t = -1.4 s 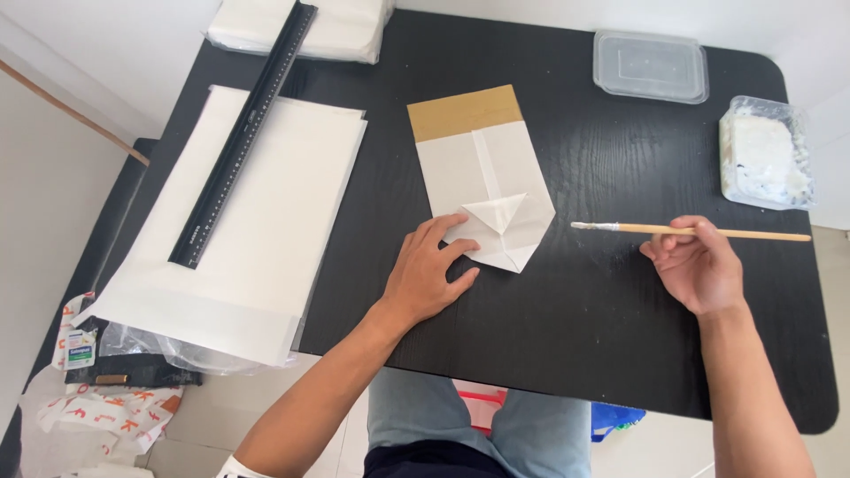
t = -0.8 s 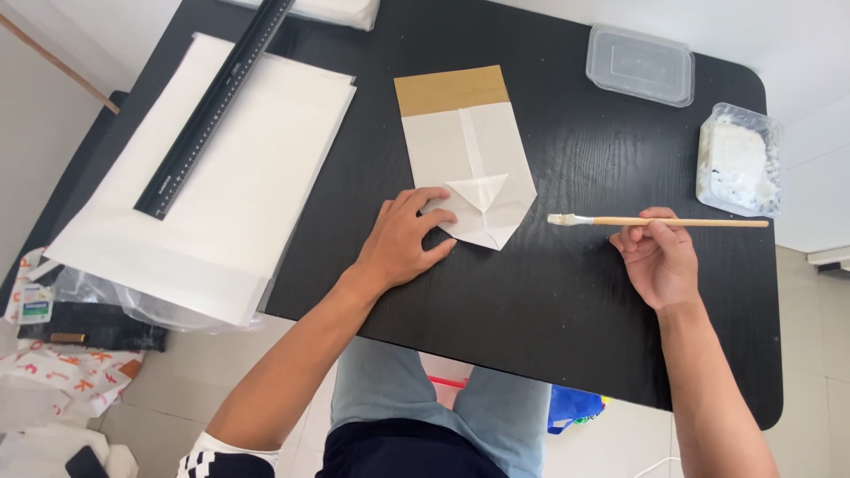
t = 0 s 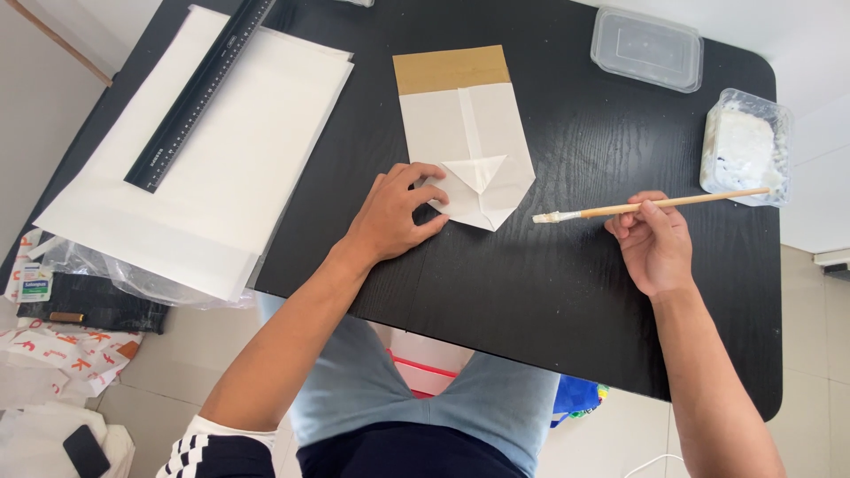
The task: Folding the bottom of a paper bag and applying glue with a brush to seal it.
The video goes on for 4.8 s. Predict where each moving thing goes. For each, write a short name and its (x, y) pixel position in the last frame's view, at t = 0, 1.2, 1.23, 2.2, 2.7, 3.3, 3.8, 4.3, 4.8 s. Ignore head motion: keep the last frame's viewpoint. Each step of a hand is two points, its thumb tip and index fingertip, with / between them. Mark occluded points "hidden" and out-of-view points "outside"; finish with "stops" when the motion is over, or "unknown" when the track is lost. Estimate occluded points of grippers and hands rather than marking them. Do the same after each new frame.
wooden-handled glue brush: (652, 204) (658, 198) (657, 197) (661, 209) (684, 211) (648, 229) (633, 227) (603, 236) (605, 243)
left hand: (447, 217)/(443, 208) (449, 226)/(443, 210) (449, 226)/(443, 211) (447, 228)/(445, 225) (446, 230)/(452, 223) (446, 232)/(452, 223) (446, 229)/(451, 224) (434, 222)/(448, 221) (431, 221)/(445, 220)
right hand: (644, 202)/(632, 202) (640, 198)/(630, 197) (641, 199)/(631, 198) (641, 204)/(630, 202) (665, 204)/(654, 204) (621, 223)/(618, 222) (609, 222)/(608, 222) (550, 229)/(553, 226) (552, 236)/(554, 235)

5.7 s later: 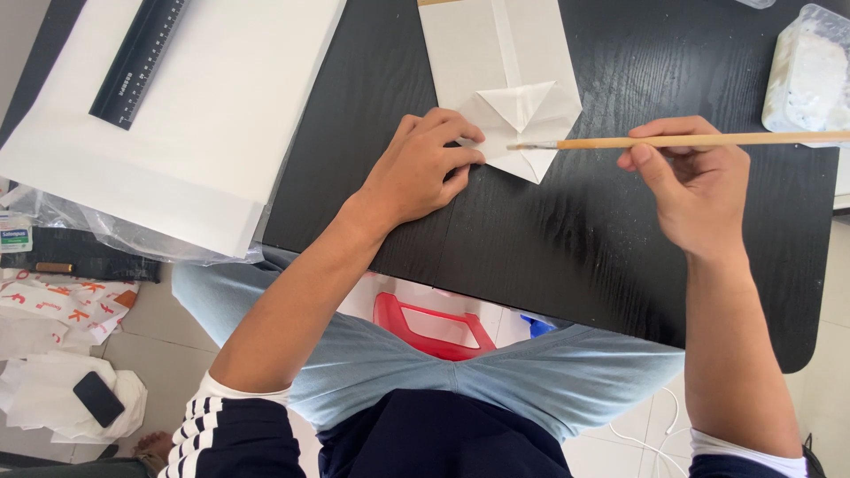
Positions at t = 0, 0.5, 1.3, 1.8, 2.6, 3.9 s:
wooden-handled glue brush: (683, 141) (672, 147) (678, 202) (726, 190) outside (810, 134)
right hand: (637, 141)/(636, 137) (585, 153)/(589, 147) (592, 189)/(598, 190) (666, 180)/(665, 178) outside (811, 114)/(800, 99)

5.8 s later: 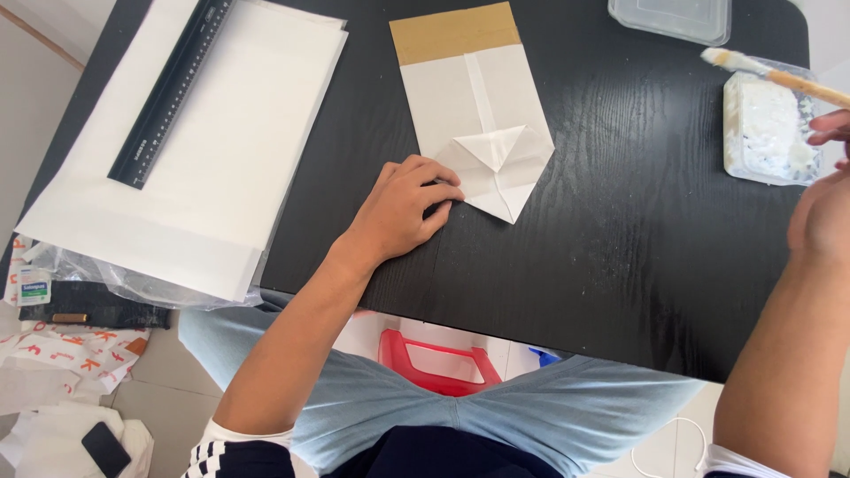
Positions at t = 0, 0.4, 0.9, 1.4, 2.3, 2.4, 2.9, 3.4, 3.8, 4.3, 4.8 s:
wooden-handled glue brush: hidden (687, 184) (656, 211) (653, 226) (672, 211) (671, 213) (672, 226) outside outside outside (748, 174)

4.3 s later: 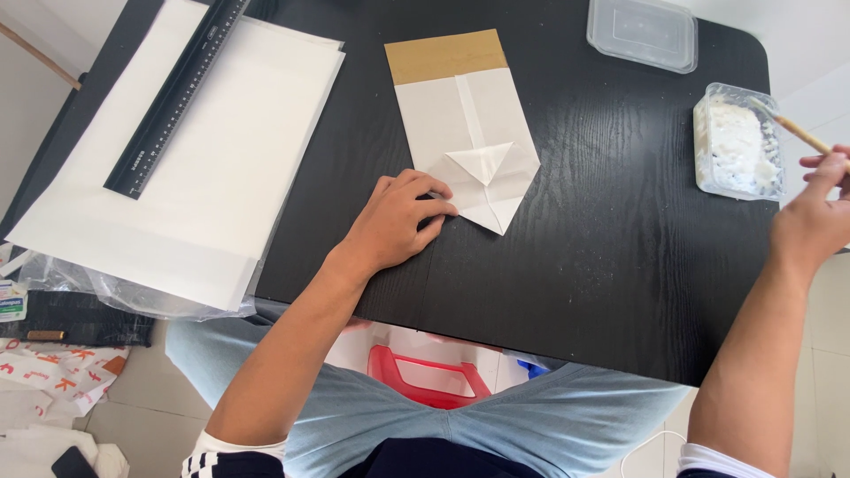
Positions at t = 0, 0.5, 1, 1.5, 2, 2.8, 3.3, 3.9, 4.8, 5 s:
wooden-handled glue brush: (821, 147) (714, 190) (661, 217) (660, 227) (681, 237) (716, 226) (704, 232) (669, 226) (655, 230) (663, 226)
left hand: (440, 217)/(455, 216) (441, 216)/(454, 216) (442, 216)/(454, 215) (442, 216)/(454, 214) (441, 216)/(453, 215) (480, 177)/(492, 182) (462, 181)/(482, 187) (449, 193)/(482, 214) (457, 195)/(489, 213) (457, 196)/(489, 212)
right hand: (837, 157)/(827, 146) (739, 187)/(724, 189) (646, 212)/(637, 211) (633, 222)/(628, 219) (650, 235)/(649, 227) (694, 213)/(685, 207) (670, 219)/(673, 213) (631, 220)/(632, 219) (609, 221)/(604, 228) (613, 215)/(611, 221)

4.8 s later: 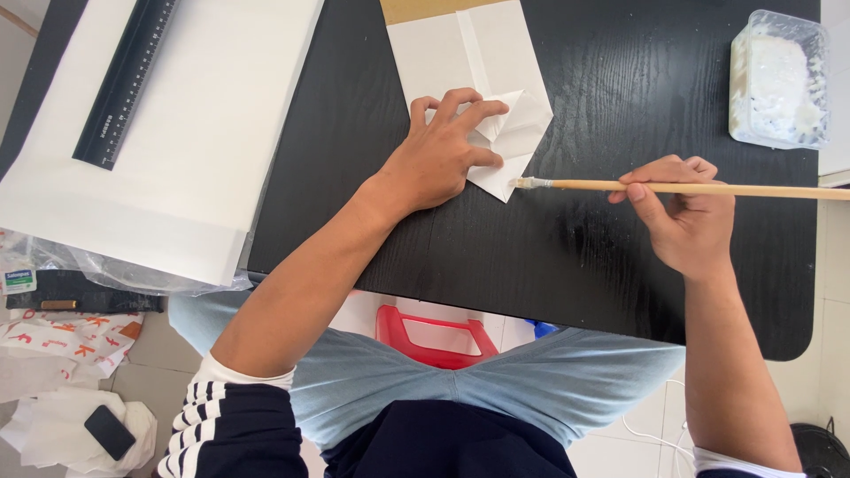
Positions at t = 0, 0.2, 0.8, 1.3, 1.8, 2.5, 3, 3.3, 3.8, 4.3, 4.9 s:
wooden-handled glue brush: (683, 189) (691, 183) (687, 195) (687, 204) (687, 206) (719, 199) (725, 171) (726, 168) (718, 167) (718, 164) (693, 156)
left hand: (459, 154)/(494, 172) (459, 154)/(494, 171) (460, 154)/(495, 172) (460, 154)/(493, 172) (461, 153)/(494, 173) (460, 155)/(491, 169) (445, 140)/(453, 90) (444, 154)/(452, 99) (443, 153)/(448, 103) (438, 141)/(447, 106) (445, 153)/(447, 109)
right hand: (629, 179)/(623, 186) (634, 172)/(632, 179) (623, 186)/(625, 193) (631, 190)/(630, 192) (624, 189)/(624, 197) (658, 171)/(640, 174) (667, 161)/(670, 156) (654, 155)/(656, 145) (635, 155)/(639, 144) stops

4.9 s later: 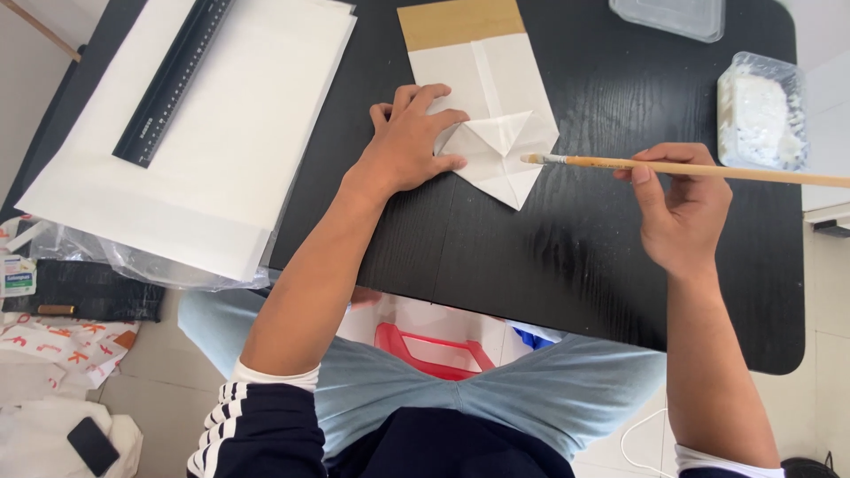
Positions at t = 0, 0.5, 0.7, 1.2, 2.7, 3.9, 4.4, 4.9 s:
wooden-handled glue brush: (689, 169) (655, 159) (651, 156) (656, 162) (670, 196) (663, 193) (672, 208) (684, 238)
right hand: (633, 163)/(638, 159) (575, 163)/(577, 169) (563, 163)/(567, 165) (568, 167)/(574, 169) (589, 193)/(594, 204) (570, 186)/(573, 188) (593, 200)/(597, 210) (616, 200)/(615, 208)

